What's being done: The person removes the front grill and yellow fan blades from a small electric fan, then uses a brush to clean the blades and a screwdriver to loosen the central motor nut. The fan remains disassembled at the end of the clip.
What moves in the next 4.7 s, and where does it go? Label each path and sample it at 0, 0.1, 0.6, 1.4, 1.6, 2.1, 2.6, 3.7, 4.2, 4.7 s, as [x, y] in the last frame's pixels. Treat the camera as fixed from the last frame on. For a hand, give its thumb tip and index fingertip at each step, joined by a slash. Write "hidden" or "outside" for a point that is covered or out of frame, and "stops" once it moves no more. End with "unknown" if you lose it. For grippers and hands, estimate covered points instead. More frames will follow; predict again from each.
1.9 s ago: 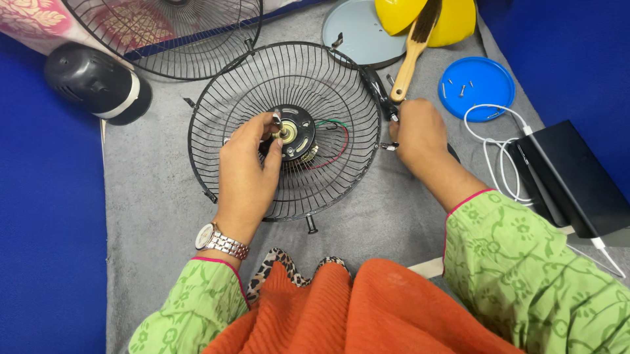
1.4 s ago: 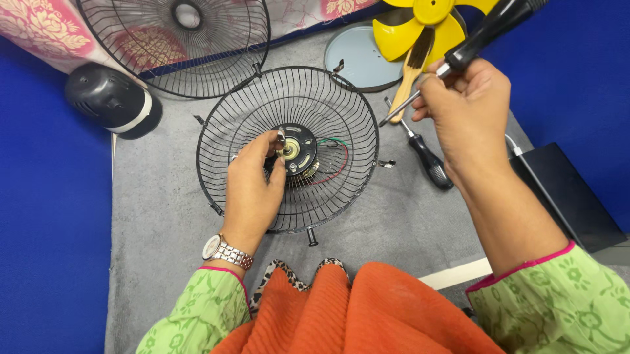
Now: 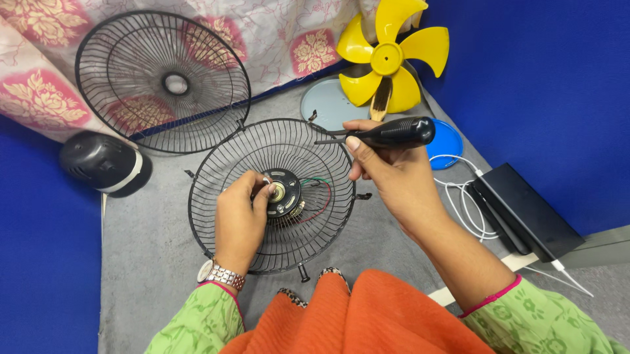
large black-handled screwdriver: [384, 135] [386, 134] [370, 147] [340, 157] [340, 159] [339, 169] [340, 175] [318, 202] [331, 193] [300, 182]
black wire rear fan grill with motor: [275, 194] [275, 193] [269, 188] [255, 189] [256, 187] [258, 188] [259, 188] [260, 181] [252, 175] [251, 186]
left hand: [271, 186]/[266, 184] [272, 185]/[264, 185] [254, 205]/[251, 188] [252, 214]/[234, 183] [261, 211]/[238, 170] [270, 206]/[246, 173] [272, 206]/[248, 176] [258, 205]/[245, 184] [239, 220]/[239, 203] [251, 229]/[246, 206]
right hand: [350, 144]/[345, 128] [351, 144]/[347, 130] [336, 150]/[334, 134] [302, 166]/[302, 150] [303, 165]/[303, 150] [304, 173]/[301, 159] [308, 175]/[303, 161] [296, 199]/[290, 181] [299, 193]/[297, 179] [266, 191]/[273, 185]

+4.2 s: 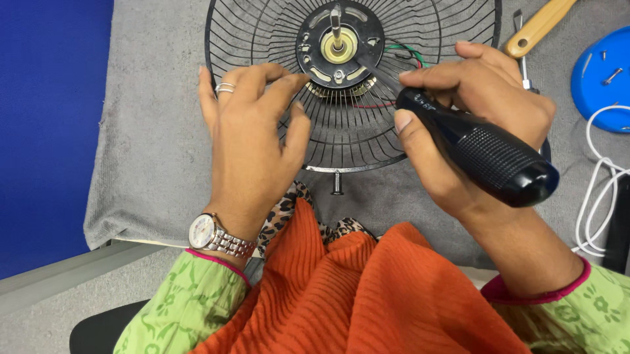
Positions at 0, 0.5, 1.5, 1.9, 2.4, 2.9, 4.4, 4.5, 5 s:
large black-handled screwdriver: [453, 136] [415, 99] [442, 73] [424, 49] [402, 45] [394, 45] [354, 18] [352, 8] outside
black wire rear fan grill with motor: [341, 46] [332, 64] [314, 76] [312, 74] [313, 75] [314, 78] [316, 105] stops
left hand: [297, 108]/[304, 82] [308, 125]/[313, 89] [306, 138]/[317, 96] [305, 135]/[313, 92] [305, 136]/[315, 95] [305, 139]/[315, 97] outside outside outside
right hand: [402, 112]/[410, 87] [354, 92]/[368, 84] [388, 70]/[394, 56] [378, 53]/[404, 34] [356, 58]/[390, 28] [349, 61]/[386, 30] [333, 74]/[345, 34] [334, 76]/[346, 34] [334, 70]/[341, 27]

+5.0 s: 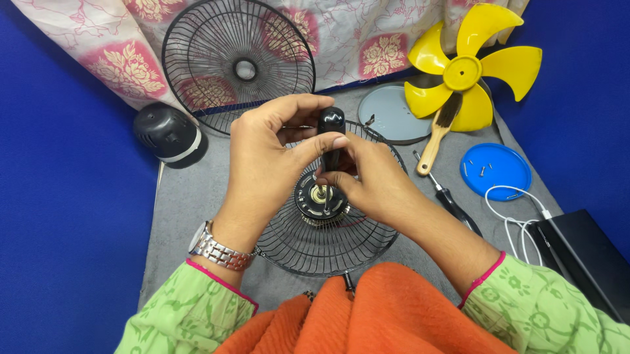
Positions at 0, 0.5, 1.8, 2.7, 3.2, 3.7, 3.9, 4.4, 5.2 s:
large black-handled screwdriver: [330, 141] [323, 147] [317, 148] [323, 146] [314, 152] stops
left hand: [343, 133]/[333, 98] [329, 135]/[322, 112] [323, 133]/[314, 110] [277, 182]/[259, 151] [249, 182]/[242, 159] [261, 212]/[244, 184] [260, 211]/[254, 195] [270, 188]/[236, 149] [249, 187]/[245, 186]
right hand: [329, 176]/[328, 157] [321, 157]/[311, 124] [321, 162]/[317, 141] [318, 164]/[314, 142] [302, 177]/[324, 150] [299, 176]/[301, 128] [305, 172]/[308, 136] [309, 176]/[312, 148] [310, 173]/[309, 150]

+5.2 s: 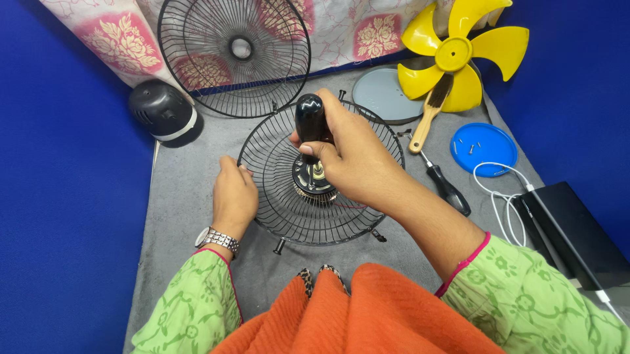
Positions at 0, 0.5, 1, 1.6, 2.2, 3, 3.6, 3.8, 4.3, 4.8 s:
large black-handled screwdriver: [310, 128] [309, 123] [314, 115] [311, 117] [304, 124] [296, 124] [307, 125] [305, 125] stops
left hand: [242, 163]/[238, 163] [242, 171]/[240, 148] [241, 173]/[239, 153] stops
right hand: [306, 145]/[306, 121] [311, 141]/[311, 118] [303, 132]/[325, 56] [301, 135]/[292, 73] [305, 131]/[284, 85] [282, 137]/[274, 88] [304, 141]/[302, 102] [293, 141]/[297, 103] [288, 143]/[292, 106] [287, 140]/[292, 104]

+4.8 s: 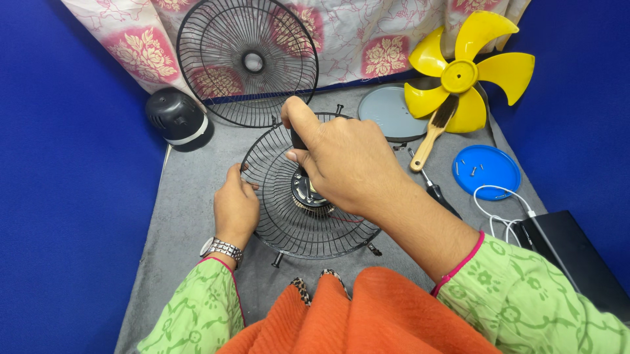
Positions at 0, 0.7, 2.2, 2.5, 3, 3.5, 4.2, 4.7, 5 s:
large black-handled screwdriver: [299, 142] [317, 136] [311, 135] [317, 136] [312, 132] [305, 133] [303, 131] [302, 127] [336, 126]
right hand: [287, 153]/[293, 120] [318, 147]/[305, 118] [298, 145]/[296, 112] [310, 146]/[307, 122] [305, 142]/[303, 113] [303, 143]/[298, 113] [299, 139]/[295, 112] [303, 137]/[297, 111] [327, 115]/[342, 93]

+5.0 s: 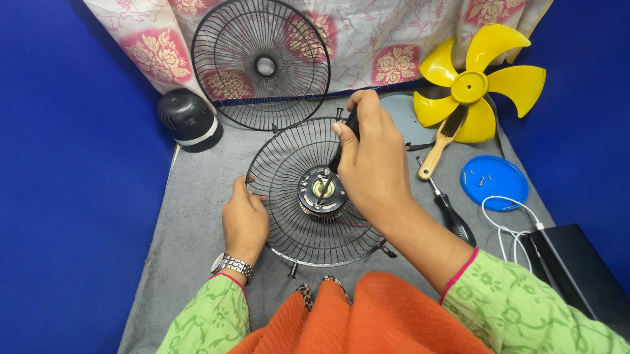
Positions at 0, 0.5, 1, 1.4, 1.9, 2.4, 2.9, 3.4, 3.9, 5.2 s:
large black-handled screwdriver: [346, 136] [320, 147] [319, 147] [319, 149] [346, 145] [334, 144] [333, 142] [326, 138] [330, 137] [330, 133]
left hand: [251, 193]/[248, 175] [252, 191]/[249, 175] [251, 191]/[250, 175] [252, 191]/[251, 176] [250, 194]/[248, 178] [257, 187]/[249, 177] [247, 179]/[247, 184] [246, 184]/[250, 186] stops
right hand: [339, 124]/[354, 103] [321, 160]/[301, 125] [323, 162]/[308, 124] [319, 163]/[311, 124] [326, 148]/[359, 123] [324, 157]/[324, 122] [326, 151]/[317, 97] [324, 148]/[310, 103] [323, 140]/[316, 95] [310, 145]/[331, 102]

